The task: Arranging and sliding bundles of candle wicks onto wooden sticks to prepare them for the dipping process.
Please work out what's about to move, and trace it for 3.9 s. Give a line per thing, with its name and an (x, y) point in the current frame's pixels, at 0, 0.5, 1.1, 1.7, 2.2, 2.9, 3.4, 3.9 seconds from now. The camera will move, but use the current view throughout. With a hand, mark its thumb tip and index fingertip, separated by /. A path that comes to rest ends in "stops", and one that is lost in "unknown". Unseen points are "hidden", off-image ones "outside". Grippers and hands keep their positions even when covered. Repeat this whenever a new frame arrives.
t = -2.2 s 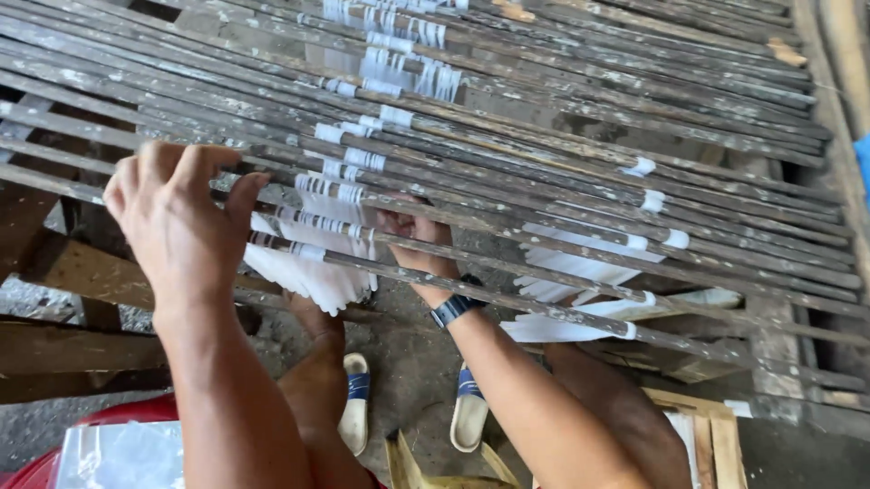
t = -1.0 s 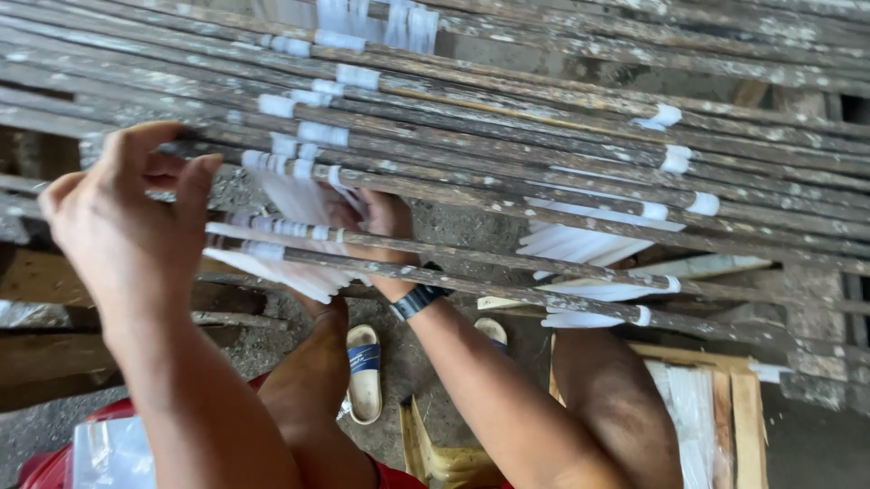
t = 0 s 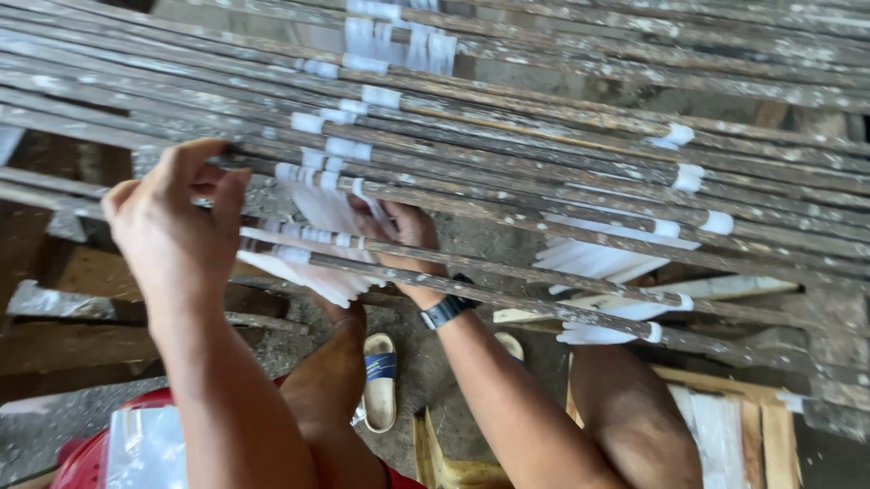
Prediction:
small bunch of white candles: hidden hidden hidden hidden hidden hidden (374, 258) (380, 289)
left hand: (237, 164)/(215, 143) (234, 168)/(214, 151) (253, 192)/(228, 158) (325, 177)/(281, 165) (244, 161)/(229, 176) (234, 173)/(222, 193) (250, 172)/(233, 187) (246, 171)/(229, 196)
right hand: (355, 225)/(356, 202) (369, 239)/(368, 205) (353, 262)/(328, 204) (390, 268)/(379, 256) outside (394, 369)/(387, 369) (368, 272)/(373, 240) (382, 273)/(381, 258)

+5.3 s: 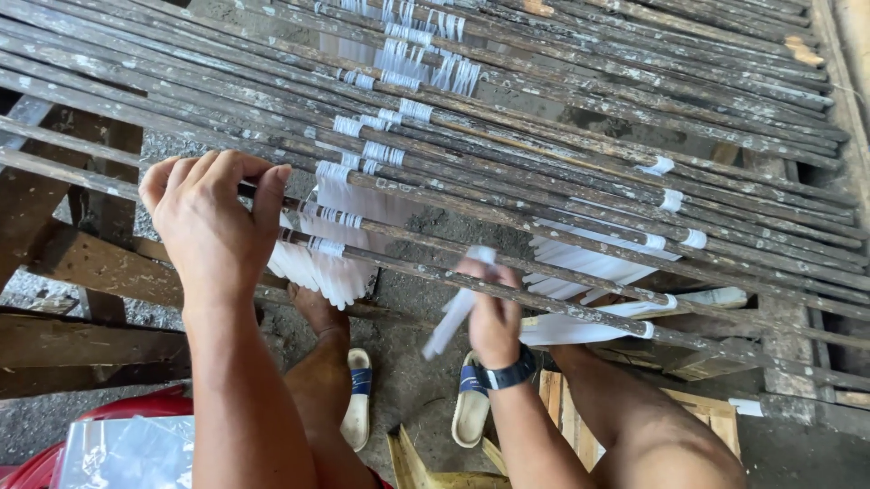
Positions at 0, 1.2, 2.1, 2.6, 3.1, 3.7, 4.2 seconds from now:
small bunch of white candles: (457, 304) (484, 275) stops
small bunch of white candles: hidden hidden (376, 263) (384, 247) (385, 262) (387, 246) (388, 240)
right hand: (479, 274)/(460, 273) (371, 236)/(373, 216) (362, 242)/(364, 226) (384, 238)/(388, 228) (375, 247)/(370, 240) (345, 240)/(357, 223) (351, 233)/(367, 232)

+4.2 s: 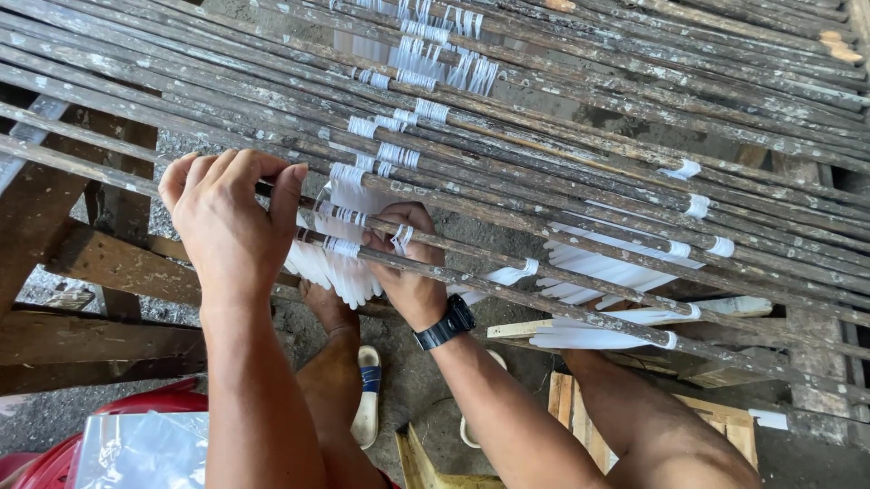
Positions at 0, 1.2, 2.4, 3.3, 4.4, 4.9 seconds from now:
small bunch of white candles: (495, 281) (495, 281) (495, 281) (535, 276) hidden hidden
small bunch of white candles: (401, 244) (412, 279) (466, 274) (491, 260) hidden hidden
left hand: (301, 161)/(283, 181) (302, 160)/(284, 181) (304, 161)/(284, 180) (310, 159)/(291, 176) (253, 173)/(236, 173) (301, 175)/(304, 177)
right hand: (364, 236)/(381, 236) (406, 288)/(408, 250) (466, 328)/(480, 302) (521, 243)/(528, 252) (682, 306)/(680, 293) (681, 306)/(677, 294)

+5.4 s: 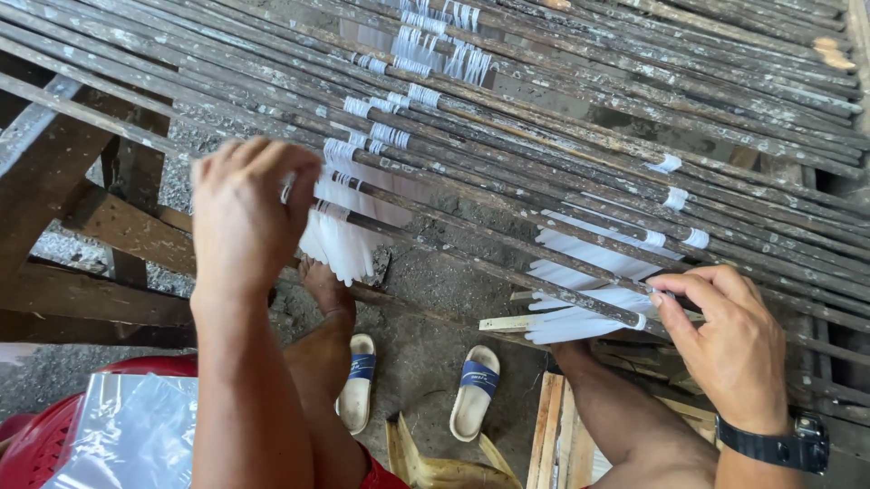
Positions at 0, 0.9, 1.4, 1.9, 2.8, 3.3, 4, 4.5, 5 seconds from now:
small bunch of white candles: hidden hidden (330, 242) (370, 265) (378, 253) (404, 306) (507, 324) (525, 316) (525, 316)
left hand: (317, 159)/(315, 161) (284, 146)/(269, 154) (262, 150)/(250, 165) (271, 146)/(256, 162) (272, 147)/(255, 163) (271, 147)/(252, 166) (276, 146)/(254, 165) (276, 151)/(258, 171) (278, 150)/(260, 169)
right hand: (661, 301)/(656, 286) (395, 309)/(389, 301) (336, 239)/(356, 219) (393, 245)/(396, 229) (356, 252)/(367, 241) (395, 302)/(389, 278) (546, 320)/(543, 321) (435, 372)/(436, 371) (333, 239)/(354, 218)

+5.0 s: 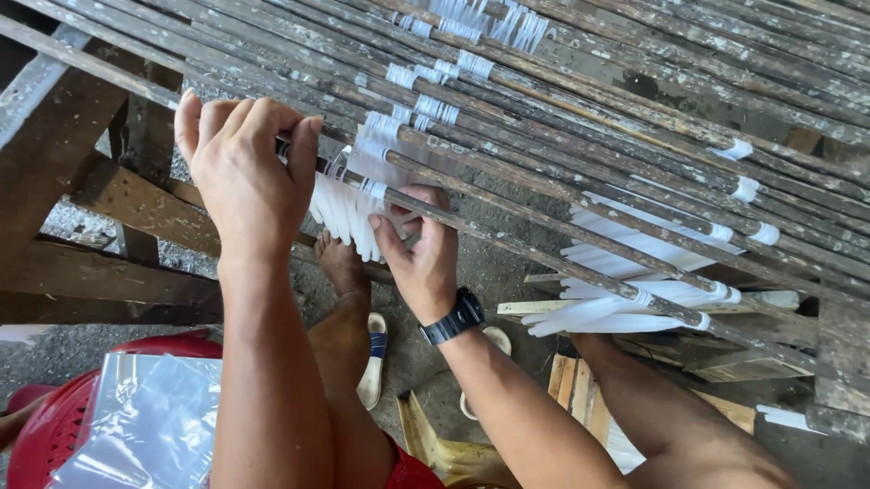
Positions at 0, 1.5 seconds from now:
small bunch of white candles: (377, 220) (398, 250)
right hand: (375, 217)/(398, 195) (402, 219)/(397, 208)

